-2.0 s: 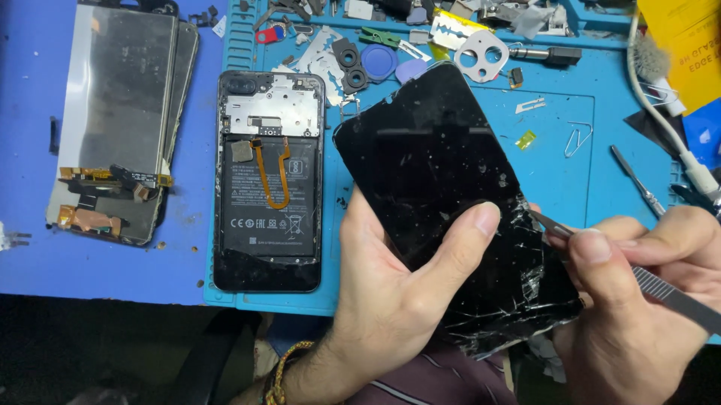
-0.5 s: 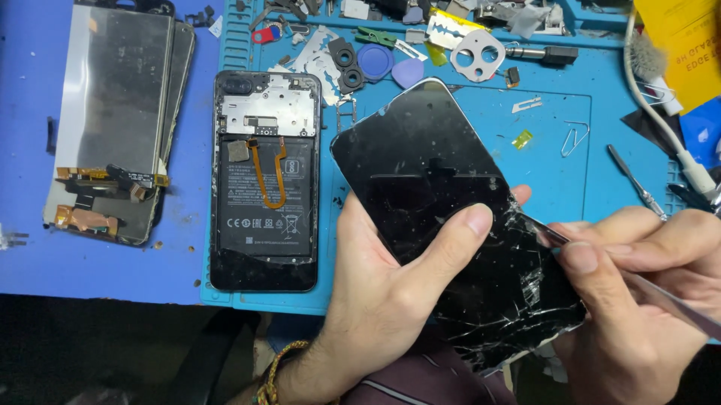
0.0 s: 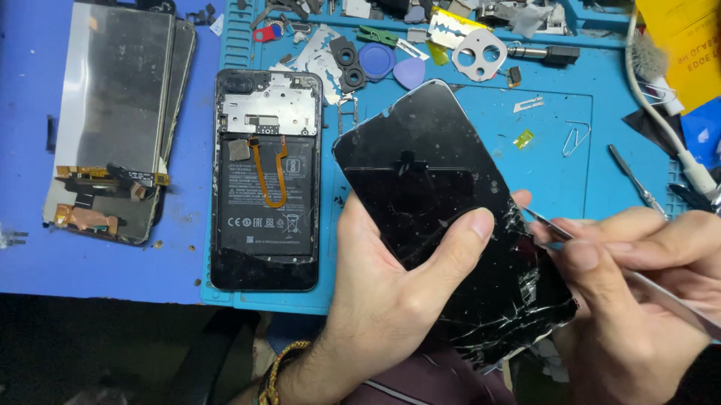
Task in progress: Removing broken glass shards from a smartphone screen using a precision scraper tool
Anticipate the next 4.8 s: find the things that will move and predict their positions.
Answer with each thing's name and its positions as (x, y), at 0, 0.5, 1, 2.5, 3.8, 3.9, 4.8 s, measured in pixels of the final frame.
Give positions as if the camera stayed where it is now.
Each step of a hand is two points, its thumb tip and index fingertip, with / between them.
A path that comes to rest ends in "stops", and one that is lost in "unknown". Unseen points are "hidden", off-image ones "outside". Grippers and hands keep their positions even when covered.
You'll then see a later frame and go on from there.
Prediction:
cracked black smartphone screen: (455, 225) (460, 227) (463, 231) (461, 238) (465, 215) (473, 213) (507, 255)
metal scalpel-style scraper: (631, 277) (633, 272) (644, 275) (684, 344) outside outside (648, 267)
left hand: (489, 217)/(485, 181) (493, 220)/(484, 172) (492, 215)/(484, 178) (466, 215)/(454, 164) (482, 202)/(455, 139) (491, 202)/(458, 140) (553, 233)/(509, 154)
right hand: (577, 230)/(623, 255) (569, 224)/(621, 253) (595, 228)/(628, 254) (566, 260)/(619, 294) (713, 292)/outside (696, 317)/(716, 315) (707, 105)/outside

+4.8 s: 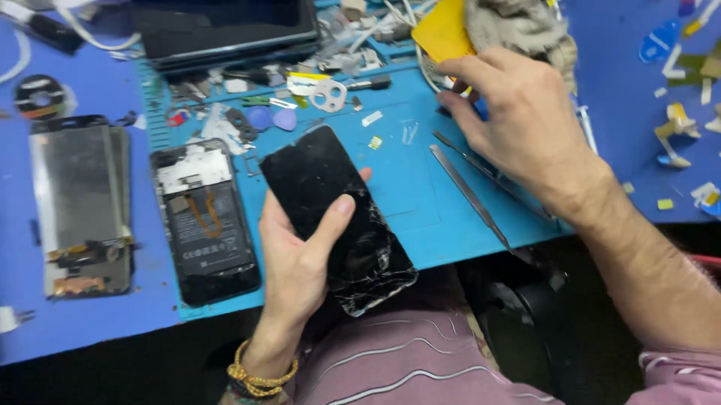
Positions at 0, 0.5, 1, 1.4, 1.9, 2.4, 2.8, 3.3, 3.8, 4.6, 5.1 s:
cracked black smartphone screen: (339, 219) (328, 234) (337, 232) (339, 230) (330, 220) (336, 220) (337, 221) (343, 225) (344, 224) (348, 229) (333, 218)
small white cleaning brush: hidden (456, 90) (476, 75) (473, 90) (445, 185) (404, 232) (409, 153) (402, 222) (400, 194) (398, 237) (488, 98)
left hand: (351, 200)/(327, 162) (333, 207)/(322, 172) (345, 209)/(333, 176) (349, 211)/(332, 181) (338, 201)/(339, 179) (343, 205)/(341, 189) (347, 208)/(347, 181) (349, 208)/(349, 178) (352, 209)/(351, 178) (356, 207)/(354, 180) (339, 202)/(335, 174)
right hand: (446, 100)/(445, 70) (452, 97)/(453, 76) (461, 83)/(480, 58) (475, 77)/(478, 57) (438, 199)/(451, 181) (408, 203)/(404, 207) (408, 168)/(406, 166) (400, 194)/(401, 198) (397, 191)/(396, 195) (397, 190)/(397, 196) (502, 117)/(496, 90)

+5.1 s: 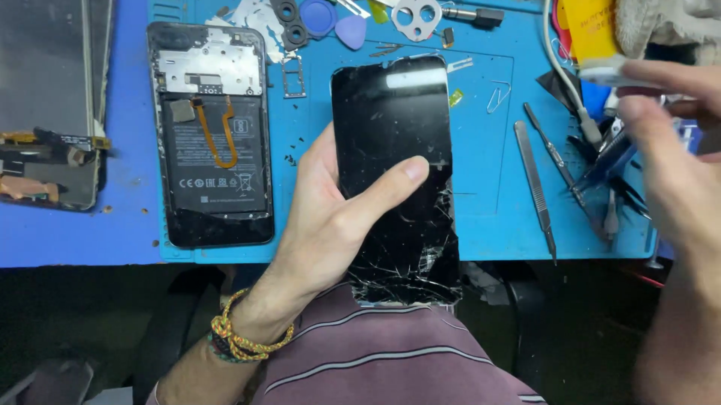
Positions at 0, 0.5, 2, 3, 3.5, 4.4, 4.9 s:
cracked black smartphone screen: (398, 182) (392, 167) (412, 160) stops
metal scalpel-style scraper: (536, 191) (536, 191) (526, 162) (527, 164) (526, 165) (532, 163) (531, 158)
left hand: (420, 166)/(413, 121) (422, 177)/(394, 118) (437, 168)/(405, 108) (435, 166)/(404, 106) (434, 167)/(402, 110) (429, 157)/(401, 107) (429, 156)/(403, 101)
right hand: (628, 104)/(632, 65) (542, 217)/(553, 206) (539, 151)/(513, 175) (538, 151)/(523, 160) (534, 156)/(522, 158) (525, 154)/(537, 138) (530, 151)/(533, 139)

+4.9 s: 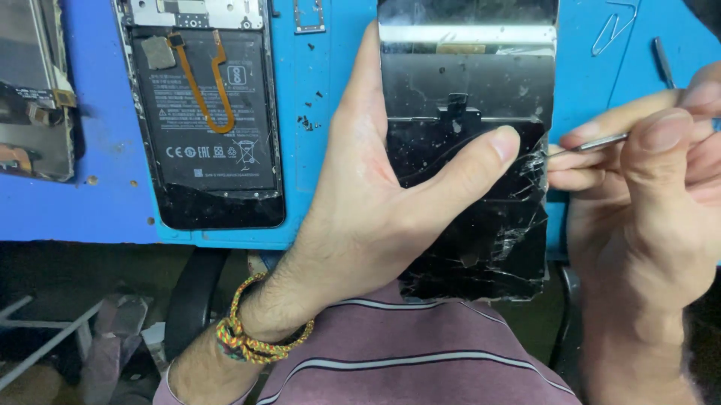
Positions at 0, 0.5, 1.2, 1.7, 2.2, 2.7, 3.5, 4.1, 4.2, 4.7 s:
metal scalpel-style scraper: (670, 127) (669, 134) (669, 140) (668, 133) (672, 132) (670, 135) (674, 134) (673, 139) stops
left hand: (511, 128)/(473, 29) (511, 126)/(473, 37) (514, 127)/(470, 30) (511, 130)/(472, 33) (511, 130)/(471, 37) (510, 133)/(472, 36) (507, 132)/(428, 14) (503, 132)/(439, 33) (504, 133)/(439, 34) (508, 132)/(448, 28)
right hand: (668, 114)/(669, 95) (682, 115)/(673, 97) (664, 117)/(649, 126) (655, 117)/(671, 100) (645, 121)/(668, 104) (656, 128)/(669, 111) (637, 116)/(662, 108) (628, 124)/(657, 112) (627, 125)/(657, 115) (629, 137)/(662, 121)

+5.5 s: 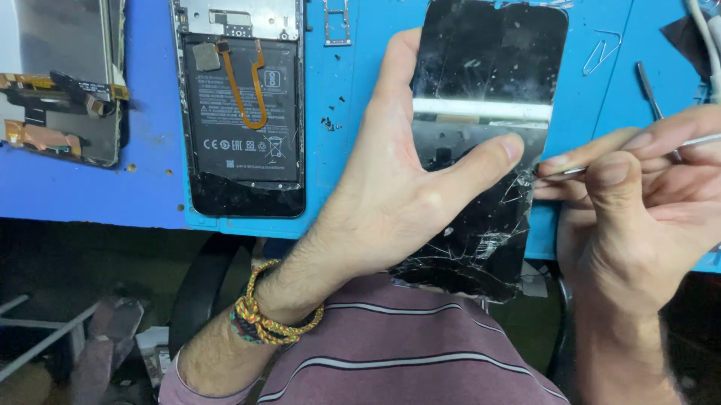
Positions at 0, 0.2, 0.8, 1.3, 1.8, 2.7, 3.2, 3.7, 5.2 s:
cracked black smartphone screen: (478, 146) (477, 144) (475, 124) (471, 124) (473, 130) (475, 122) (479, 121) (477, 118) (472, 128)
metal scalpel-style scraper: (659, 152) (660, 146) (666, 150) (675, 157) (624, 300) (656, 144) (655, 145) (651, 144) (659, 172)
left hand: (512, 134)/(469, 44) (509, 127)/(470, 40) (509, 117)/(457, 28) (506, 118)/(454, 25) (506, 123)/(454, 38) (506, 120)/(454, 34) (509, 119)/(454, 33) (509, 117)/(454, 31) (506, 122)/(463, 41)
right hand: (613, 154)/(622, 148) (620, 144)/(640, 137) (635, 136)/(656, 133) (657, 149)/(658, 133) (560, 236)/(537, 187) (659, 120)/(659, 111) (653, 119)/(646, 118) (647, 120)/(650, 115) (657, 160)/(644, 152)

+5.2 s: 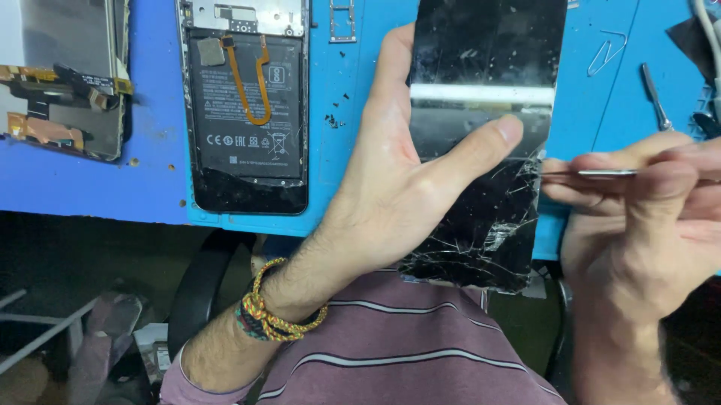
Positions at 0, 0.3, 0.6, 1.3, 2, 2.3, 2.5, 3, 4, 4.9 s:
cracked black smartphone screen: (479, 126) (483, 121) (484, 123) (481, 128) (483, 134) (483, 135) (488, 132) (487, 132) (486, 131) (490, 142)
metal scalpel-style scraper: (665, 173) (664, 165) (661, 158) (660, 161) (667, 164) (671, 162) (664, 155) (656, 158) (660, 158) (646, 161)
left hand: (514, 120)/(472, 39) (517, 121)/(470, 35) (519, 119)/(470, 34) (516, 123)/(466, 40) (517, 123)/(474, 38) (519, 123)/(470, 20) (521, 125)/(460, 9) (519, 125)/(476, 31) (517, 127)/(475, 34) (523, 138)/(485, 32)
right hand: (663, 161)/(650, 153) (659, 142)/(648, 143) (646, 134)/(638, 136) (632, 139)/(641, 135) (642, 153)/(653, 143) (653, 151)/(661, 139) (637, 138)/(663, 131) (620, 132)/(641, 138) (641, 140)/(661, 133) (607, 142)/(633, 138)

